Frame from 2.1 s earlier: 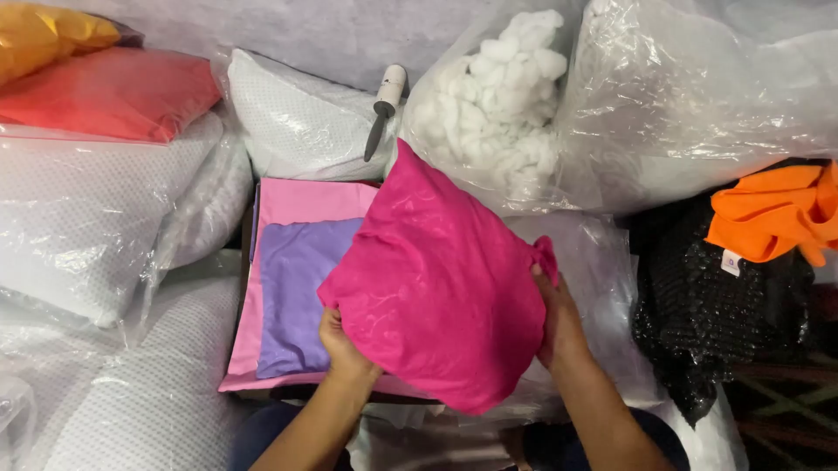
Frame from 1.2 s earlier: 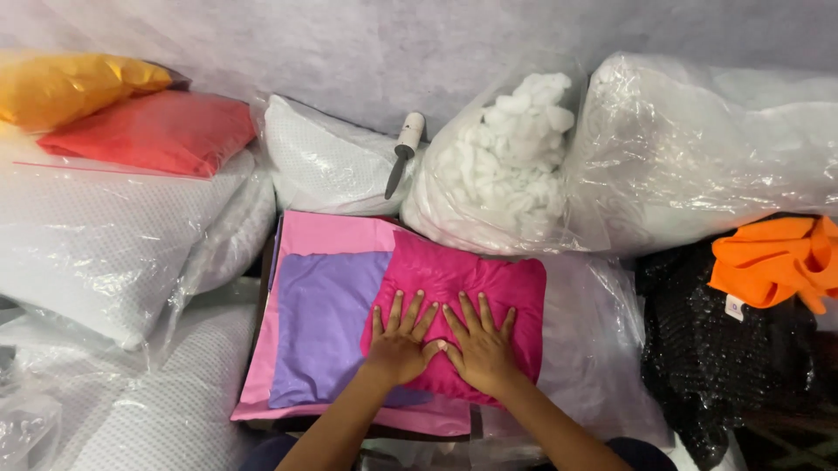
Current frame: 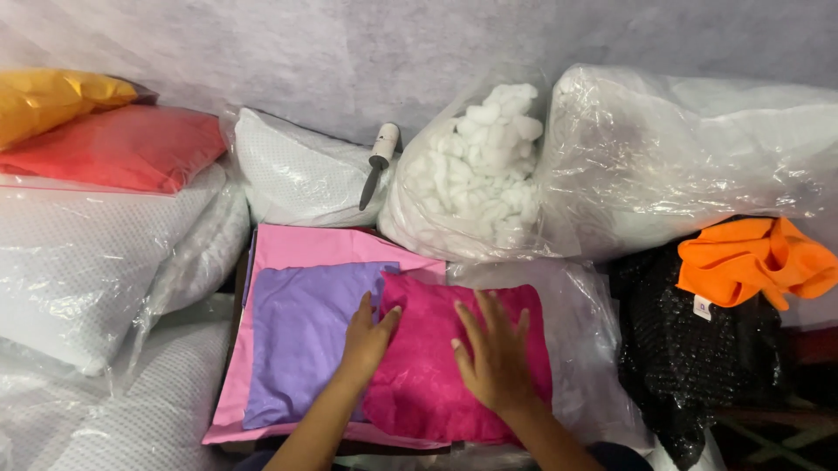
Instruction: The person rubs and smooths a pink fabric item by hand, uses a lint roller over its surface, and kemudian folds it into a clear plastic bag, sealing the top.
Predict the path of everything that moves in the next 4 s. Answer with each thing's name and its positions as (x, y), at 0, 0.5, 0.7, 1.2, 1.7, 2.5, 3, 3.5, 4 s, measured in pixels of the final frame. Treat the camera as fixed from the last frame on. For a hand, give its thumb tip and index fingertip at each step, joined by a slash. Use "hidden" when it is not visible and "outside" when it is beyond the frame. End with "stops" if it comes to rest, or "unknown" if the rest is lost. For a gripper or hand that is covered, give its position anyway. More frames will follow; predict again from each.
magenta fabric cushion: (458, 357) (459, 351) (452, 353) (469, 362) (468, 369) (474, 367) (479, 341) (467, 328) (448, 301)
left hand: (396, 312)/(368, 296) (394, 312)/(383, 305) (394, 308)/(409, 298) (444, 346)/(455, 332) (415, 315)/(435, 273) (430, 331)/(443, 291) (406, 316)/(415, 271) (407, 311)/(433, 282) (399, 302)/(421, 265)
right hand: (455, 341)/(460, 300) (425, 346)/(429, 308) (472, 311)/(462, 284) (465, 368)/(473, 325) (466, 344)/(473, 287) (438, 330)/(450, 287) (477, 307)/(477, 279) (444, 352)/(464, 291) (520, 288)/(506, 266)

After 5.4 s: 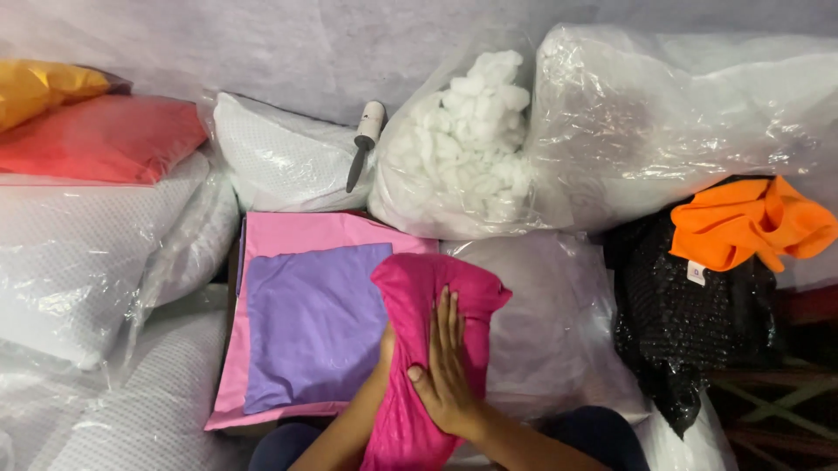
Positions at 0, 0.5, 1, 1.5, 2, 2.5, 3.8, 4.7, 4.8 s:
magenta fabric cushion: (432, 353) (434, 346) (455, 338) (483, 316) (466, 321) (458, 314) (445, 342) stops
left hand: (434, 351)/(438, 327) (352, 277)/(379, 247) (402, 313)/(420, 295) (404, 308)/(450, 281) (391, 290)/(430, 279) (396, 278)/(434, 276) (423, 306)/(441, 261) (346, 269)/(392, 259) (314, 269)/(343, 250)
right hand: (410, 368)/(429, 306) (456, 309)/(456, 249) (435, 322)/(419, 267) (457, 301)/(470, 252) (430, 341)/(432, 283) (452, 308)/(456, 261) (428, 364)/(423, 333) (471, 321)/(454, 275) (466, 293)/(466, 255)

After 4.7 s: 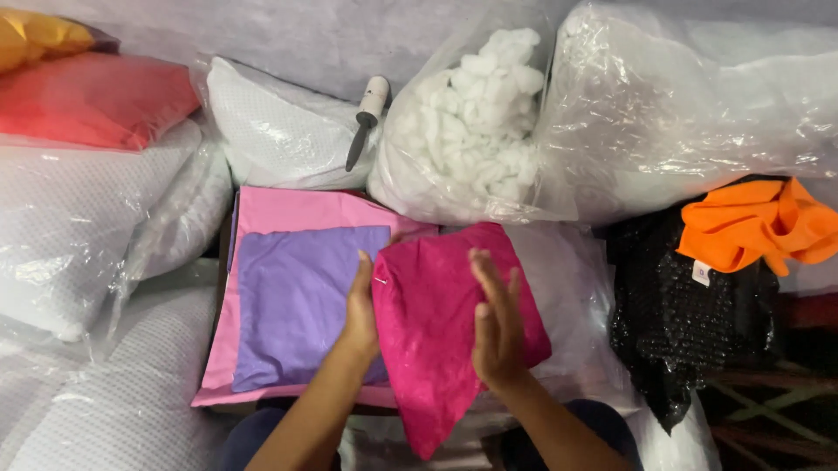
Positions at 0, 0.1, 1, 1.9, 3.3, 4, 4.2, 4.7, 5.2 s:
magenta fabric cushion: (449, 327) (450, 324) (451, 323) (454, 328) (446, 360) (437, 313) (443, 306) (436, 308) (443, 303)
left hand: (355, 244)/(403, 237) (322, 240)/(353, 223) (432, 343)/(420, 294) (413, 311)/(383, 245) (406, 301)/(450, 289) (350, 254)/(344, 231) (405, 284)/(398, 240) (431, 312)/(429, 274) (433, 304)/(424, 266)
right hand: (483, 308)/(469, 260) (477, 279)/(480, 240) (428, 319)/(431, 282) (492, 298)/(498, 265) (441, 297)/(467, 251) (508, 253)/(544, 235) (486, 274)/(510, 237) (439, 313)/(442, 277) (427, 353)/(439, 306)

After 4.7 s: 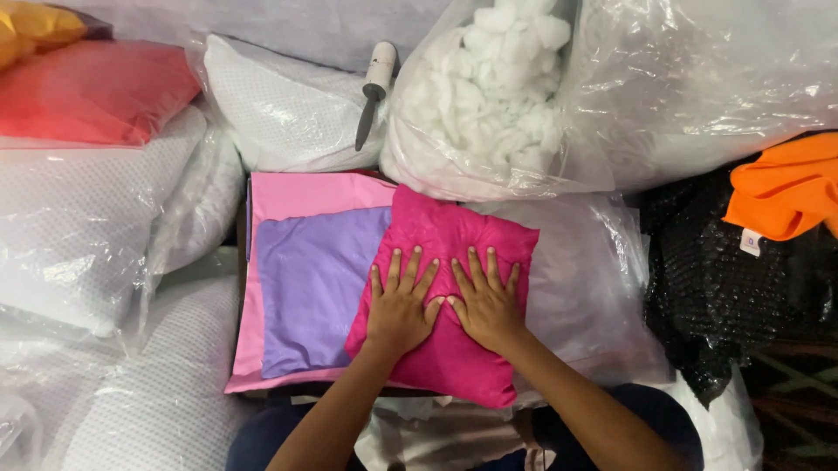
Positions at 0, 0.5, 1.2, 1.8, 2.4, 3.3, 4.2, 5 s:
magenta fabric cushion: (446, 294) (453, 291) (452, 281) (450, 291) (453, 283) (451, 287) (461, 320) (458, 309)
left hand: (442, 299)/(438, 260) (442, 292)/(432, 252) (449, 304)/(441, 259) (440, 252)/(434, 219) (436, 268)/(432, 226) (435, 313)/(428, 272) (426, 307)/(414, 270) (444, 268)/(439, 231)
right hand: (450, 299)/(452, 262) (438, 342)/(449, 294) (445, 321)/(448, 283) (459, 264)/(460, 234) (451, 309)/(459, 265) (455, 314)/(458, 277) (491, 284)/(505, 247) (453, 267)/(452, 234)

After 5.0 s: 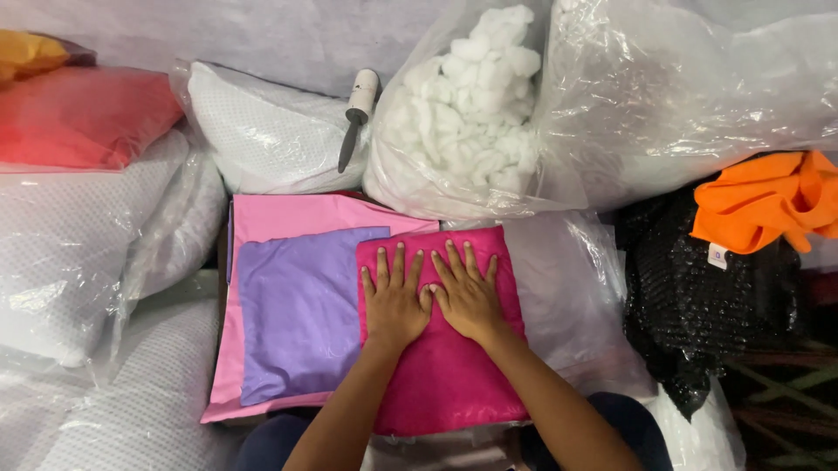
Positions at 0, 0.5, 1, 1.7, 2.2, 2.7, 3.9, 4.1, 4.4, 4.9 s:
magenta fabric cushion: (441, 330) (440, 331) (444, 327) (444, 334) (478, 341) (447, 341) (451, 315) stops
left hand: (427, 290)/(421, 253) (428, 302)/(411, 262) (437, 362)/(424, 316) (404, 320)/(376, 306) (392, 338)/(429, 325) (376, 302)/(366, 293) (438, 281)/(433, 243) (440, 284)/(434, 246) (439, 287)/(432, 250) (448, 353)/(443, 309)
right hand: (436, 289)/(434, 256) (432, 342)/(441, 300) (443, 356)/(448, 313) (453, 329)/(470, 297) (507, 362)/(508, 310) (499, 321)/(502, 295) (443, 277)/(443, 242) (444, 274)/(451, 241) (445, 289)/(454, 255) (448, 333)/(453, 295)

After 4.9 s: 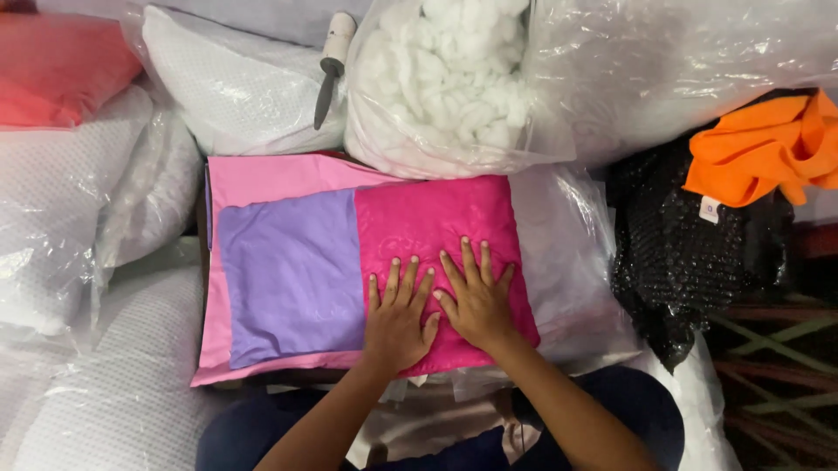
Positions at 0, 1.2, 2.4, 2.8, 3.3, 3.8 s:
magenta fabric cushion: (443, 272) (443, 275) (416, 279) (417, 271) (426, 309) (429, 285)
left hand: (437, 314)/(431, 270) (431, 242)/(415, 203) (366, 265)/(346, 237) (367, 282)/(356, 242) (360, 254)/(356, 241) (422, 278)/(414, 240)
right hand: (436, 294)/(441, 255) (435, 258)/(441, 222) (466, 264)/(476, 242) (473, 243)/(483, 226) (457, 254)/(474, 221) (430, 272)/(429, 235)

